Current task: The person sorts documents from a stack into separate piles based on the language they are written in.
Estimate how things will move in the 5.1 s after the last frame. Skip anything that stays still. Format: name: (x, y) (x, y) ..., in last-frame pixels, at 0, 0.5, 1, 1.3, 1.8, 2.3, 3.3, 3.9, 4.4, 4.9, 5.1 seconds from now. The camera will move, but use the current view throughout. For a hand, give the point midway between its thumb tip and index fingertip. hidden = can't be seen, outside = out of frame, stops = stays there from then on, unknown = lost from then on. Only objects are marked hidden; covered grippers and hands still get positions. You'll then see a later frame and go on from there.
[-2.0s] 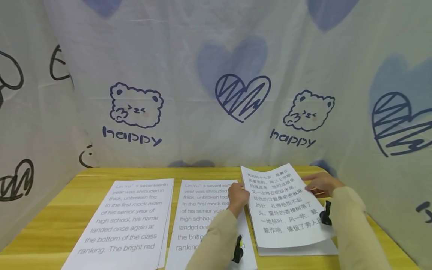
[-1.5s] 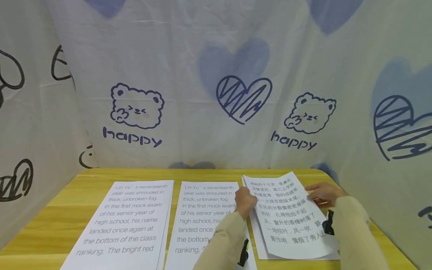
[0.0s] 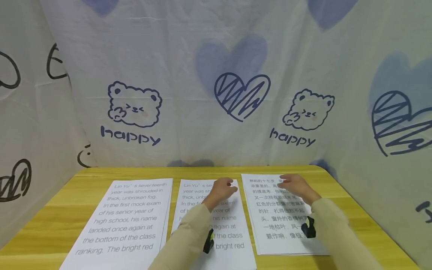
white sheet with English text: (213, 218) (213, 218) (213, 218) (213, 218) (213, 218) (209, 218) (209, 216) (210, 217) (211, 209) (213, 204) (211, 205)
left hand: (232, 182) (204, 187) (186, 186) (181, 191) (177, 197) (179, 200) (180, 198) (185, 195) (180, 192) (180, 189) (177, 189)
right hand: (275, 180) (257, 186) (243, 188) (240, 189) (239, 195) (238, 201) (236, 199) (236, 198) (241, 192) (243, 188) (241, 188)

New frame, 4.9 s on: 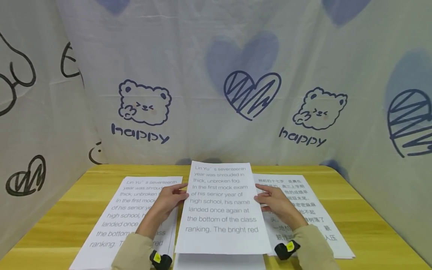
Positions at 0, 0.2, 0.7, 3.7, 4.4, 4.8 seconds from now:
white sheet with English text: (221, 203) (220, 204) (212, 204) (139, 214) stops
left hand: (188, 187) (186, 188) (177, 189) (110, 187) (149, 180) (177, 182)
right hand: (251, 188) (250, 188) (242, 185) (182, 190) (214, 183) (230, 179)

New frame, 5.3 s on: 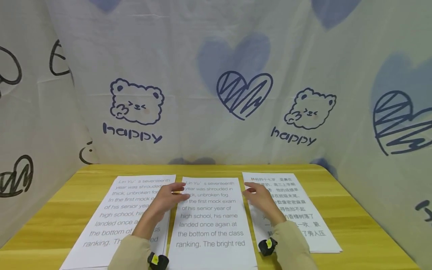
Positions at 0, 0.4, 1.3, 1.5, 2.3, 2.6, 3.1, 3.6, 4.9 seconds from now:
white sheet with English text: (211, 215) (211, 215) (212, 216) (212, 217) (213, 215) (214, 214) (212, 215) (212, 200) (154, 200)
left hand: (187, 187) (182, 193) (181, 201) (181, 201) (183, 197) (182, 198) (180, 195) (178, 185) (125, 183)
right hand: (242, 185) (241, 190) (242, 196) (242, 197) (241, 196) (240, 195) (239, 197) (242, 184) (194, 182)

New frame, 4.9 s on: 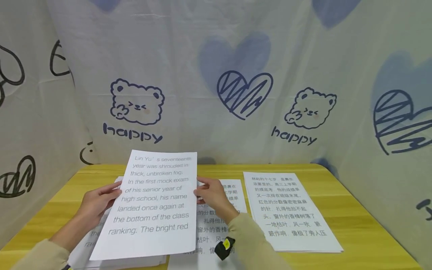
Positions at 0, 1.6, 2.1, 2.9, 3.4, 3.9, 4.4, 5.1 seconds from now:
white sheet with English text: (155, 200) (132, 211) stops
left hand: (125, 184) (106, 194) (106, 198) (128, 194) (162, 199) (180, 199) (181, 199) (183, 208)
right hand: (195, 182) (172, 192) (170, 195) (189, 192) (227, 191) (238, 194) (240, 198) (241, 204)

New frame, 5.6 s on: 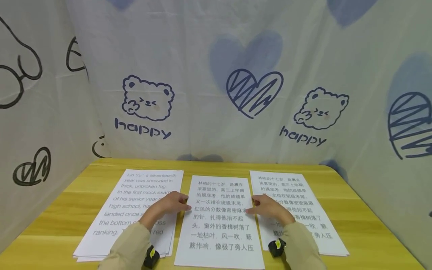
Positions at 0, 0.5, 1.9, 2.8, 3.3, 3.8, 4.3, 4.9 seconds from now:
white sheet with Chinese text: (219, 214) (220, 215) (217, 211) (234, 185) (260, 187) (279, 199) (292, 206) (291, 206)
left hand: (189, 200) (190, 203) (186, 190) (200, 171) (225, 175) (242, 187) (253, 190) (254, 191)
right hand: (246, 206) (244, 202) (244, 190) (259, 167) (279, 167) (301, 181) (312, 188) (310, 190)

